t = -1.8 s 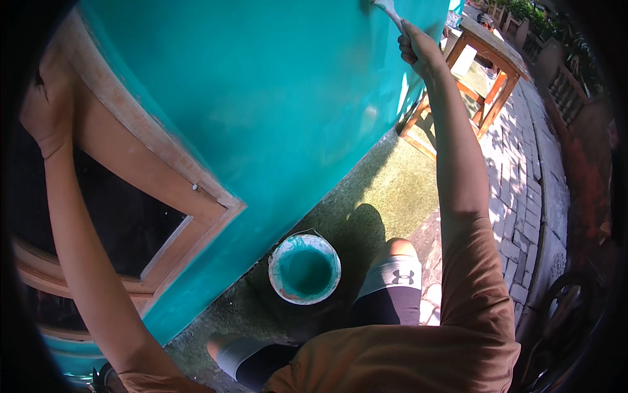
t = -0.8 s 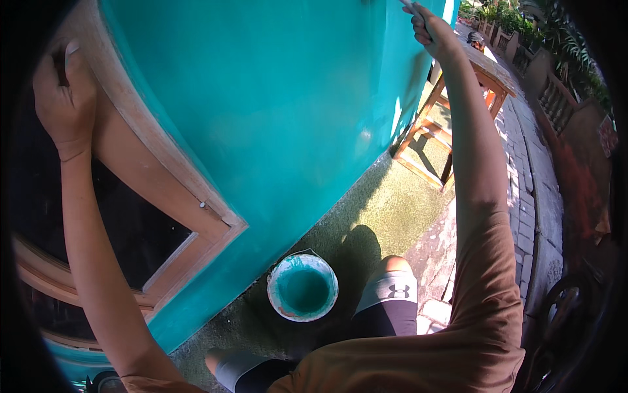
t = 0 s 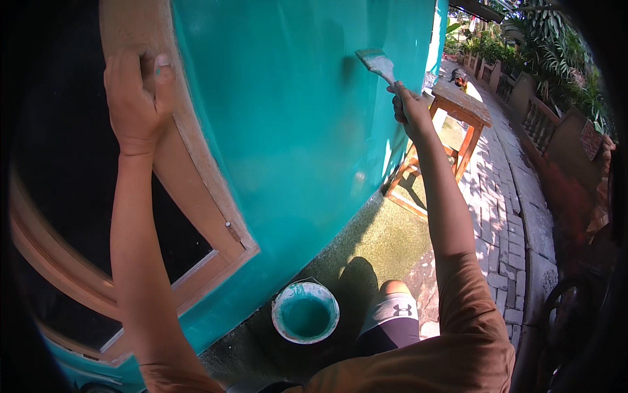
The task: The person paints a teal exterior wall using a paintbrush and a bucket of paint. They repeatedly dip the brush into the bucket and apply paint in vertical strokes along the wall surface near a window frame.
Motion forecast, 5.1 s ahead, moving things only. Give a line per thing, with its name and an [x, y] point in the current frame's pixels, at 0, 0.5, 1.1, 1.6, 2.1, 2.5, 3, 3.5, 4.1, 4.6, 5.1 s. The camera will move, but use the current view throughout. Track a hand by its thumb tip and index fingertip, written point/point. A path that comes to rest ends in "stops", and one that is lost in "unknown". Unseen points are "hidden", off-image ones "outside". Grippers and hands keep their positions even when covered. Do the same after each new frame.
wide white-handled paintbrush: [382, 67] [358, 237] [352, 258] [349, 262] [349, 283] [375, 294] [412, 235] [454, 112] [379, 137] [368, 129] [349, 137]
teal paint bucket with wire handle: [305, 311] [305, 311] [305, 311] [305, 311] [300, 314] [276, 335] [276, 371] [400, 212] [408, 87] [443, 35] [460, 30]
left hand: [164, 56]/[152, 53] [156, 167]/[158, 160] [287, 298]/[282, 289] [304, 285]/[301, 276] [304, 320]/[295, 321] [281, 332]/[276, 339] [247, 340]/[261, 362] [322, 146]/[343, 167] [348, 25]/[368, 55] outside outside
right hand: [395, 88]/[385, 97] [368, 249]/[367, 253] [363, 267]/[361, 273] [361, 273]/[361, 278] [359, 295]/[360, 299] [394, 308]/[393, 309] [455, 245]/[449, 251] [491, 103]/[474, 113] [378, 119]/[391, 130] [358, 119]/[378, 126] [382, 137]/[369, 139]

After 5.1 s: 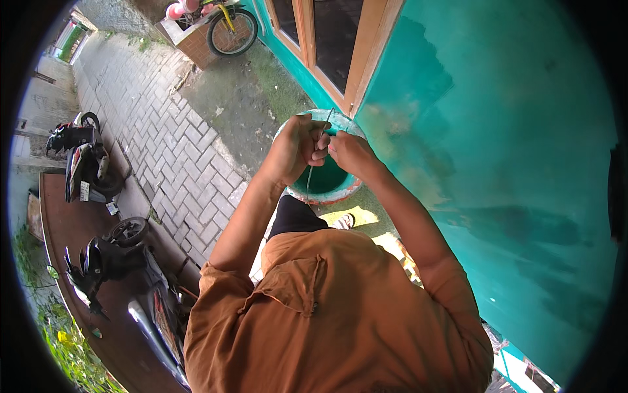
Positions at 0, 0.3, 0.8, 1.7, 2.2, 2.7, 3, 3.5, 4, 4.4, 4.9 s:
wide white-handled paintbrush: [331, 137] [331, 130] [319, 98] [321, 117] [340, 134] [389, 159] [435, 199] [498, 212] [443, 207] [551, 215] [466, 214]
teal paint bucket with wire handle: [320, 157] [323, 149] [296, 122] [297, 128] [314, 127] [331, 141] [327, 145] [324, 149] [320, 149] stops
left hand: [309, 116]/[330, 129] [308, 100]/[331, 115] [297, 77]/[318, 91] [298, 92]/[307, 103] [320, 97]/[321, 107] [323, 103]/[329, 115] [324, 109]/[327, 120] [319, 115]/[321, 125] [319, 117]/[319, 127] stops
right hand: [330, 149]/[335, 148] [333, 141]/[339, 140] [307, 125]/[306, 129] [319, 129]/[322, 123] [352, 148]/[348, 153] [387, 188]/[380, 188] [422, 217]/[420, 214] [481, 236]/[479, 232] [436, 217]/[433, 218] [530, 242]/[525, 238] [450, 227]/[447, 226]

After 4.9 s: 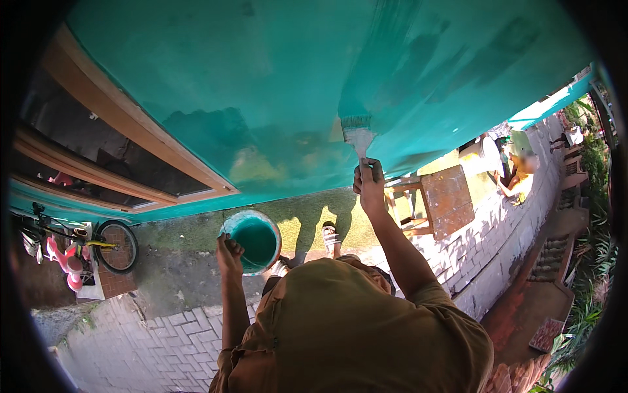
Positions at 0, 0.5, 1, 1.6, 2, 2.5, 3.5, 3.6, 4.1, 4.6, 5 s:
wide white-handled paintbrush: [360, 139] [398, 76] [346, 153] [370, 81] [348, 107] [325, 166] [317, 144] [316, 160] [317, 113] [314, 164] [307, 149]
teal paint bucket with wire handle: [250, 242] [248, 241] [242, 243] [216, 263] [204, 263] [196, 264] [196, 252] stops
left hand: [222, 233]/[228, 237] [223, 229]/[229, 233] [212, 236]/[219, 240] [191, 250]/[196, 256] [170, 260]/[177, 268] [155, 259]/[164, 267] [164, 240]/[167, 250] [164, 238]/[167, 248] [167, 241]/[170, 251] stops
right hand: [365, 160]/[363, 161] [412, 110]/[407, 114] [350, 168]/[349, 173] [385, 113]/[377, 119] [352, 133]/[342, 139] [329, 179]/[327, 187] [321, 164]/[320, 169] [319, 176]/[319, 183] [325, 143]/[317, 149] [314, 177]/[310, 182] [307, 166]/[303, 171]

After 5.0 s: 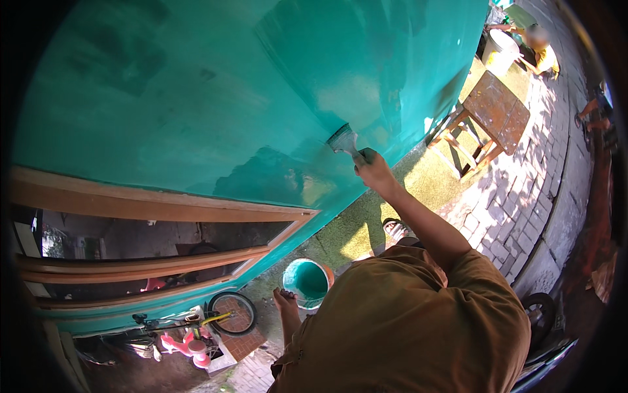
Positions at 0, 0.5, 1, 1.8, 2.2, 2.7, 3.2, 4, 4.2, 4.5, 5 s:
wide white-handled paintbrush: [346, 142] [293, 87] [318, 114] [315, 108] [390, 121] [389, 42] [387, 46] [353, 116] [321, 203] [305, 240] [317, 236]
teal paint bucket with wire handle: [307, 283] [310, 283] [310, 284] [311, 287] [312, 286] [311, 286] [312, 281] [307, 277] [303, 267] [301, 256] [302, 257]
left hand: [275, 288]/[282, 294] [278, 286]/[284, 293] [279, 289]/[285, 295] [281, 290]/[286, 296] [282, 293]/[289, 298] [298, 296]/[290, 295] [297, 291]/[291, 290] [282, 275]/[285, 281] [281, 269]/[285, 273] [278, 256]/[285, 257] [278, 245]/[286, 246]
right hand: [355, 156]/[356, 162] [321, 111]/[318, 118] [337, 136]/[336, 140] [346, 136]/[343, 139] [402, 131]/[400, 135] [418, 58]/[409, 62] [411, 70]/[406, 73] [396, 133]/[390, 131] [354, 201]/[346, 197] [317, 230]/[316, 230] [312, 231]/[322, 230]

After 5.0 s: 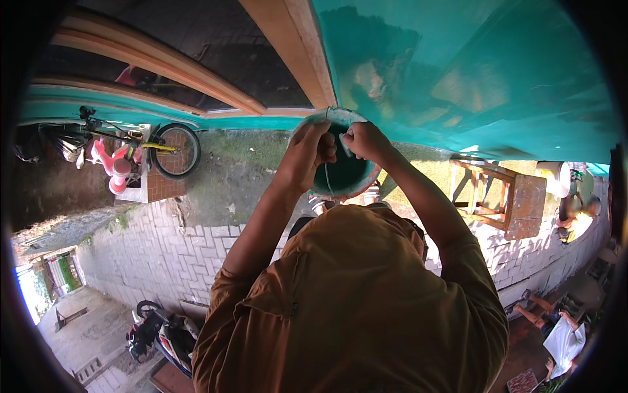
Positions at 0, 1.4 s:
teal paint bucket with wire handle: [337, 154] [319, 147]
left hand: [323, 122]/[328, 130] [279, 116]/[284, 126]
right hand: [345, 136]/[353, 143] [381, 158]/[373, 156]

